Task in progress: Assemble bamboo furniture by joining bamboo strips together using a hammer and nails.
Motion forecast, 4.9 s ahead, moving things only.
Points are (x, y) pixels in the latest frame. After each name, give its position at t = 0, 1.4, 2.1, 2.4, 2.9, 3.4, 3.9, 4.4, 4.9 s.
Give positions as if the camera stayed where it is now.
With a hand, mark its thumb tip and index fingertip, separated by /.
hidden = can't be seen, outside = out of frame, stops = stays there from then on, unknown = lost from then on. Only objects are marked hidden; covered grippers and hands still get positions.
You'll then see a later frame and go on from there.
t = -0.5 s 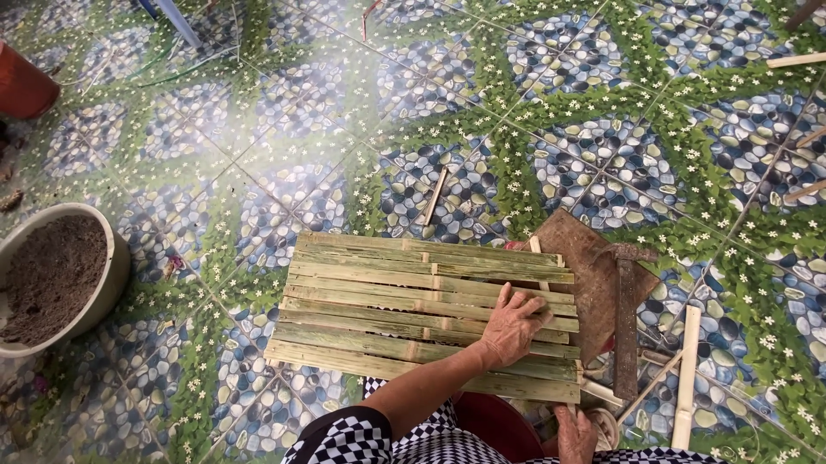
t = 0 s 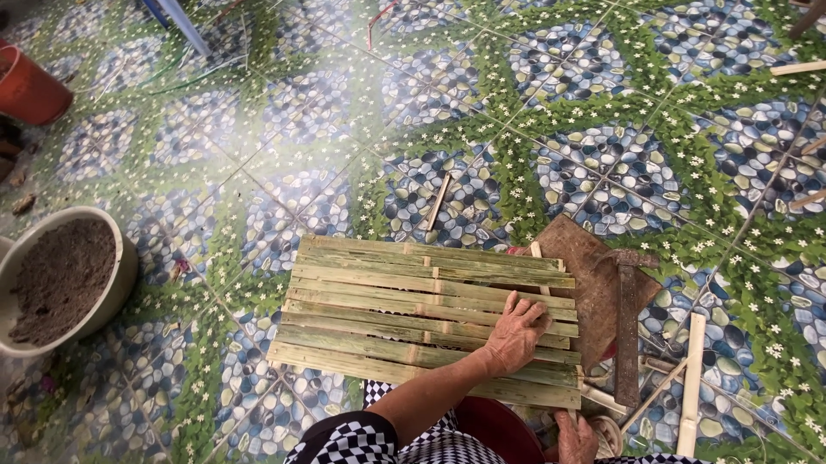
green bamboo slat panel: (429, 320) (423, 313) (425, 317) (424, 314) (420, 308) stops
pale bamboo cross strip: (572, 412) (567, 409) (566, 411) (566, 409) (561, 399) (562, 393) stops
left hand: (537, 331)/(546, 318) (542, 336)/(548, 311) (541, 318)/(542, 314) (531, 306)/(542, 293) (531, 302)/(524, 261) (534, 306)/(530, 264) (538, 314)/(531, 268) stops
right hand: (563, 406)/(576, 418) (555, 418)/(550, 421) (557, 412)/(575, 423) (554, 408)/(564, 416) (549, 402)/(567, 415) (549, 395)/(560, 398) (547, 391)/(560, 396) (544, 391)/(568, 389) (544, 391)/(556, 395)

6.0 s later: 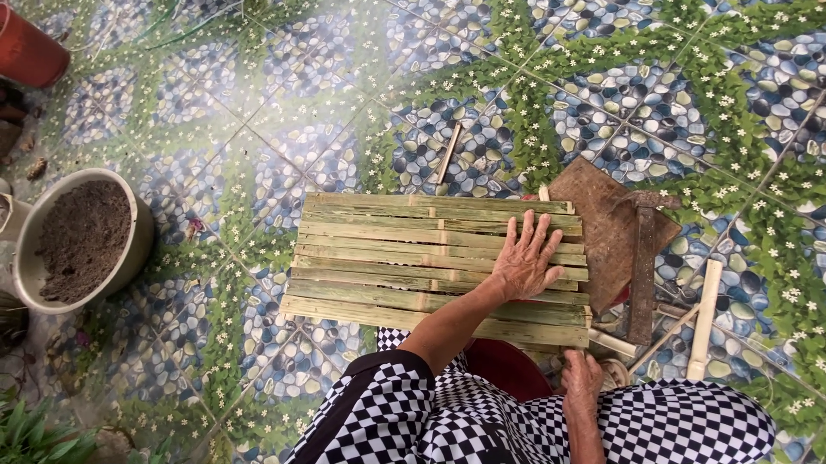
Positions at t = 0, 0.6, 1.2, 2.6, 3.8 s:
left hand: (563, 272)/(561, 231) (571, 261)/(555, 216) (558, 243)/(552, 217) (560, 242)/(552, 214) (564, 245)/(553, 207)
right hand: (565, 353)/(579, 362) (566, 353)/(579, 365) (562, 350)/(578, 364) (564, 349)/(572, 355) (567, 386)/(575, 379)

